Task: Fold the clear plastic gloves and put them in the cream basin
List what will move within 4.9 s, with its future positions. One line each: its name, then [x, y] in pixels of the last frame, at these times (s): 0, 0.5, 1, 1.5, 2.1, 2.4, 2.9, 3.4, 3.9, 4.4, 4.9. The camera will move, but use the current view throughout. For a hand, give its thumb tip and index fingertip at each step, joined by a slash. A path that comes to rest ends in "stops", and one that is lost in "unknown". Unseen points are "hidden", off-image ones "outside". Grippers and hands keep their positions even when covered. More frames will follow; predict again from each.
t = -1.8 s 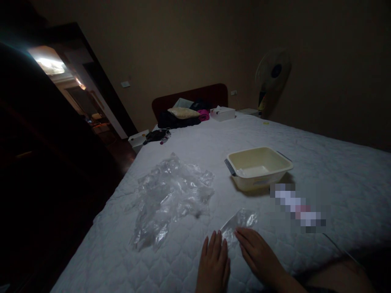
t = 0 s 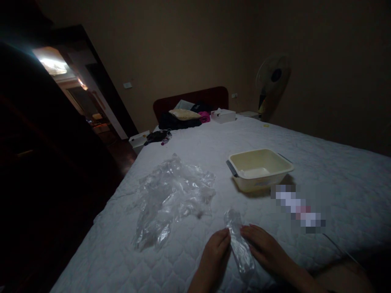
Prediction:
clear plastic glove: [239, 242] [235, 229] [234, 225] [234, 225] [233, 226] [233, 226] [233, 225] [232, 223] [232, 225] stops
left hand: [229, 246]/[233, 236] [231, 245]/[233, 238] [228, 232]/[231, 239] [227, 231]/[227, 228] [228, 233]/[231, 229] [227, 233]/[232, 233] [227, 233]/[232, 229] [226, 231]/[228, 227] [226, 236]/[231, 227] [228, 241]/[231, 226] [228, 231]/[229, 233]
right hand: [251, 246]/[241, 233] [248, 239]/[240, 232] [242, 231]/[241, 235] [240, 229]/[241, 232] [241, 229]/[240, 224] [241, 229]/[239, 226] [246, 234]/[241, 225] [245, 246]/[233, 233] [244, 246]/[235, 231] [244, 243]/[233, 234] [240, 220]/[233, 217]

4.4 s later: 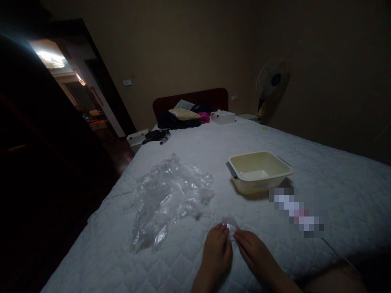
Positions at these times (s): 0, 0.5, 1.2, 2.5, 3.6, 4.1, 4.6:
clear plastic glove: [231, 227] [232, 228] [235, 223] [241, 180] hidden hidden hidden
clear plastic glove: hidden hidden hidden hidden hidden [181, 213] [195, 240]
left hand: [226, 243]/[230, 229] [227, 233]/[228, 236] [221, 230]/[221, 227] unknown
right hand: [242, 246]/[232, 237] [239, 222]/[233, 219] [238, 208]/[238, 210] [243, 178]/[239, 176] [203, 209]/[201, 199] [193, 197]/[194, 201] [200, 208]/[203, 213]

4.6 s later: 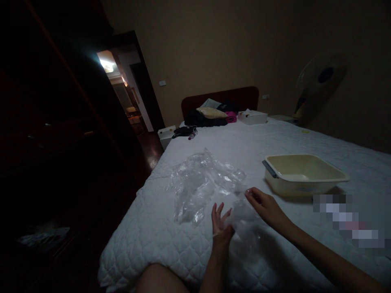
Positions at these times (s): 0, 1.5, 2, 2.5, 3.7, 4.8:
clear plastic glove: [241, 220] [253, 236] [250, 230] [257, 218] [255, 229] [260, 230]
left hand: [229, 221]/[217, 203] [250, 232]/[248, 239] [235, 218]/[236, 225] [244, 226]/[242, 227] [236, 228]/[236, 216] [236, 227]/[236, 215]
right hand: [246, 194]/[247, 199] [251, 215]/[255, 223] [262, 198]/[261, 190] [265, 191]/[265, 195] [247, 197]/[247, 195] [257, 206]/[253, 193]

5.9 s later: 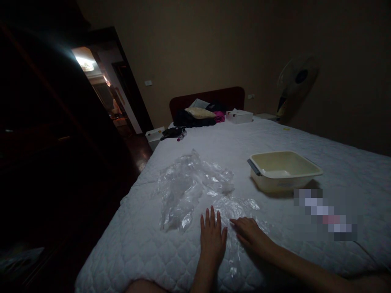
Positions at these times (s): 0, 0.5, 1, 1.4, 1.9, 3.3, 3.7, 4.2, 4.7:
clear plastic glove: [240, 224] [245, 228] [242, 226] [244, 228] [244, 229] [248, 223] [247, 220] stops
left hand: [224, 227]/[220, 212] [226, 229]/[221, 212] [226, 228]/[221, 211] [223, 226]/[218, 209] [228, 233]/[229, 219] [231, 242]/[236, 236] [232, 244]/[237, 241] [233, 243]/[236, 241] [231, 242]/[235, 234]
right hand: [240, 234]/[230, 223] [268, 277]/[257, 277] [248, 228]/[239, 212] [243, 225]/[236, 205] [245, 217]/[239, 199] [247, 250]/[239, 247] [249, 253]/[240, 251] [248, 257]/[238, 246] [247, 232]/[241, 223]

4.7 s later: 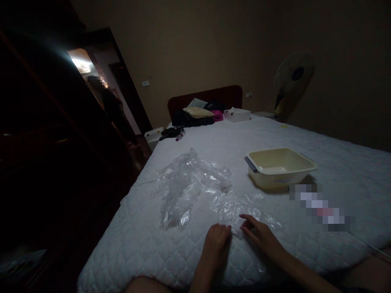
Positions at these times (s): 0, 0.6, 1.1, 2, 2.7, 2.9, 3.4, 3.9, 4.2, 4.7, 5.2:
left hand: [229, 237]/[233, 230] [229, 239]/[234, 229] [230, 238]/[234, 229] [229, 233]/[232, 230] [233, 235]/[234, 239] [233, 235]/[235, 235] [234, 239]/[236, 237] stops
right hand: [243, 227]/[238, 218] [241, 230]/[237, 220] [241, 233]/[238, 228] [239, 226]/[241, 228] [242, 223]/[239, 225] [244, 227]/[238, 225] [247, 238]/[238, 235] [247, 241]/[238, 239] [245, 239]/[239, 239] [241, 230]/[238, 230] [240, 229]/[234, 221]

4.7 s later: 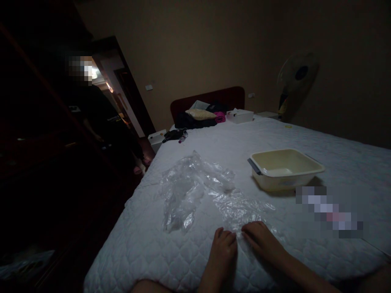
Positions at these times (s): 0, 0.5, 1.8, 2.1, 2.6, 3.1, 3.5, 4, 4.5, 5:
right hand: [246, 233]/[242, 233] [244, 233]/[238, 225] [238, 220]/[239, 223] [241, 217]/[239, 218] [263, 234]/[252, 229] [260, 237]/[249, 234] [257, 240]/[250, 237] [250, 230]/[247, 231] [247, 229]/[240, 227] [240, 229]/[237, 230]

